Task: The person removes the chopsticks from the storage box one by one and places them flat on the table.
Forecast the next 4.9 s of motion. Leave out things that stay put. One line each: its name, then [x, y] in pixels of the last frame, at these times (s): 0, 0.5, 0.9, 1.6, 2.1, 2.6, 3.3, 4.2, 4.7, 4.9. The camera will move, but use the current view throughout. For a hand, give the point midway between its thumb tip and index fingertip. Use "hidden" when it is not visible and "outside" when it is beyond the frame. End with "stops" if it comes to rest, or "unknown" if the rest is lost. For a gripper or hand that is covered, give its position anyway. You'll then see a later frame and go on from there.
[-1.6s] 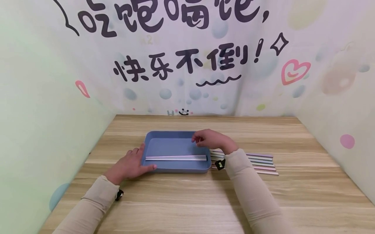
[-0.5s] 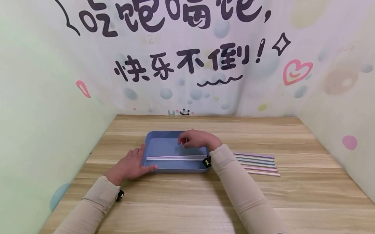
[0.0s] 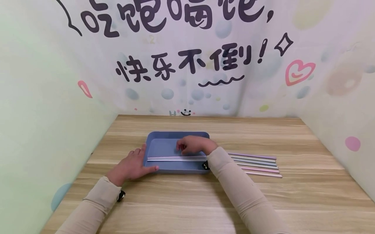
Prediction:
pink chopstick: [177, 157] [178, 157] [177, 157] [178, 153] [180, 150] [183, 146] [208, 145] [238, 148] [244, 149] [244, 150]
right hand: [180, 153] [180, 156] [179, 156] [180, 153] [182, 149] [185, 146] [209, 145] [237, 148] [243, 150] [243, 151]

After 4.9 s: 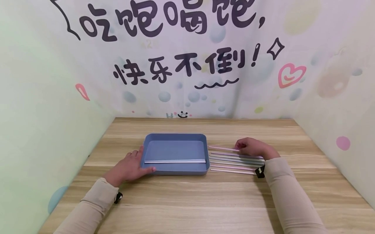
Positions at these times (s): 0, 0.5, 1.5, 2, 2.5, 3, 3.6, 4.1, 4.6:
right hand: [238, 152] [239, 152] [231, 148] [209, 143] [190, 146] [180, 149] [176, 156] [174, 161] [174, 159]

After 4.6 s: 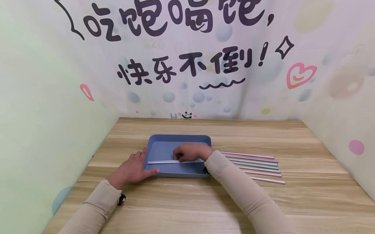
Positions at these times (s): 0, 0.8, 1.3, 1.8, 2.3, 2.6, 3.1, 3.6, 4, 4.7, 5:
light blue chopstick: [178, 161] [178, 159] [179, 158] [179, 155] [179, 150] [183, 146] [200, 143] [226, 144] [237, 144] [244, 150] [244, 151]
right hand: [178, 161] [178, 158] [178, 158] [178, 155] [178, 150] [182, 146] [199, 144] [224, 144] [236, 145] [242, 150] [241, 151]

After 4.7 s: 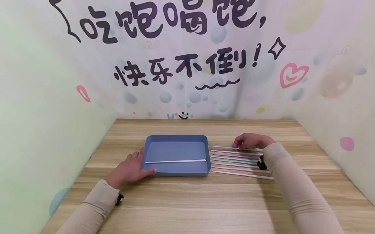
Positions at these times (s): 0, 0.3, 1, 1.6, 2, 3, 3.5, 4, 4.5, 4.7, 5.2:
right hand: [238, 149] [237, 150] [236, 151] [235, 149] [223, 145] [187, 150] [180, 155] [179, 161] stops

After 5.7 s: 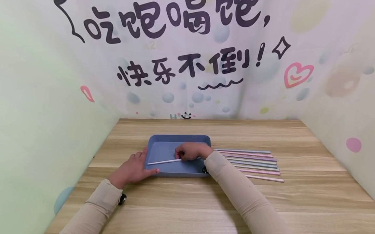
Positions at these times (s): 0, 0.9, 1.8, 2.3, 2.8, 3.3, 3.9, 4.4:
white chopstick: [178, 160] [179, 153] [212, 144] [234, 144] [242, 146] stops
right hand: [180, 160] [182, 153] [213, 145] [234, 145] [242, 147] [241, 149] stops

